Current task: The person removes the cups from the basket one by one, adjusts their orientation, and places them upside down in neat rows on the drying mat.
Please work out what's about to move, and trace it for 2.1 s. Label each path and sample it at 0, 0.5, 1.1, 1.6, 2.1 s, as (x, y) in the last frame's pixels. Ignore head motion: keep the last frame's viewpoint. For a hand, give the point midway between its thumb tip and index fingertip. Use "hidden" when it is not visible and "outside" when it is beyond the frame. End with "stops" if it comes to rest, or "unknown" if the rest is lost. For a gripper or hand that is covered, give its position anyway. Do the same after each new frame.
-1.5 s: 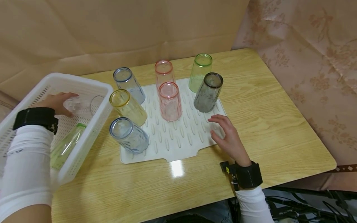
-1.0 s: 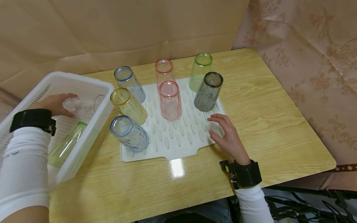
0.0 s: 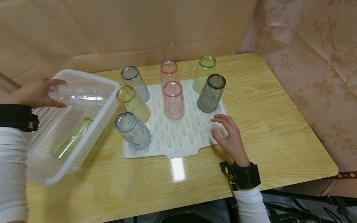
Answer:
clear colorless cup: (77, 95) (75, 91) (74, 85) (80, 84) (91, 84)
left hand: (66, 95) (64, 90) (62, 84) (66, 80) (77, 79)
right hand: (213, 126) (211, 126) (210, 126) (208, 122) (206, 119)

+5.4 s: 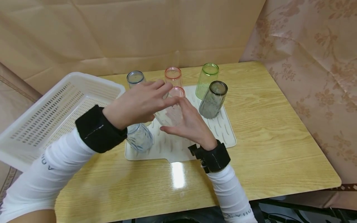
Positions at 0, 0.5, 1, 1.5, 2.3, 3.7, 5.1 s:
clear colorless cup: (168, 112) (173, 114) (182, 115) (200, 117) (217, 120) (220, 122) (221, 121)
left hand: (165, 106) (171, 112) (158, 101) (126, 99) (110, 114) (105, 119) (73, 122)
right hand: (166, 114) (172, 118) (182, 120) (197, 119) (214, 120) (220, 121) (225, 109)

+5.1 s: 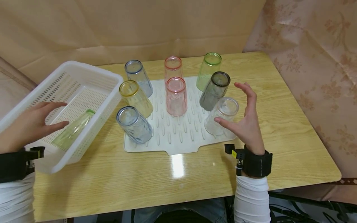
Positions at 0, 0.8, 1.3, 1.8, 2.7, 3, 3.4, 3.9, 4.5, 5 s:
green translucent cup: (74, 130) (74, 130) (74, 130) (74, 130) (65, 122) (64, 123) (64, 123) (66, 127) (81, 139) (109, 149)
left hand: (69, 114) (82, 121) (80, 124) (82, 126) (64, 121) (62, 124) (62, 125) (65, 129) (81, 140) (111, 150)
right hand: (227, 102) (196, 108) (182, 112) (184, 118) (188, 126) (188, 127) (189, 127) (189, 128) (187, 131) (186, 131)

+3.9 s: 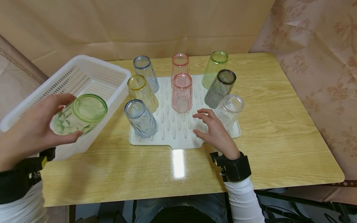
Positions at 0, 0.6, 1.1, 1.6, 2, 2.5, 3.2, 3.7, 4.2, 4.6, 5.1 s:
green translucent cup: (79, 116) (92, 128) (117, 139) (140, 142) (154, 139) (170, 131) (185, 124) (185, 122) (186, 118) stops
left hand: (78, 118) (92, 129) (119, 141) (138, 144) (151, 140) (167, 132) (182, 126) (180, 125) (175, 125) stops
right hand: (194, 124) (192, 127) (191, 126) (189, 127) (189, 124) (188, 125) (180, 120) (180, 120) (183, 113) stops

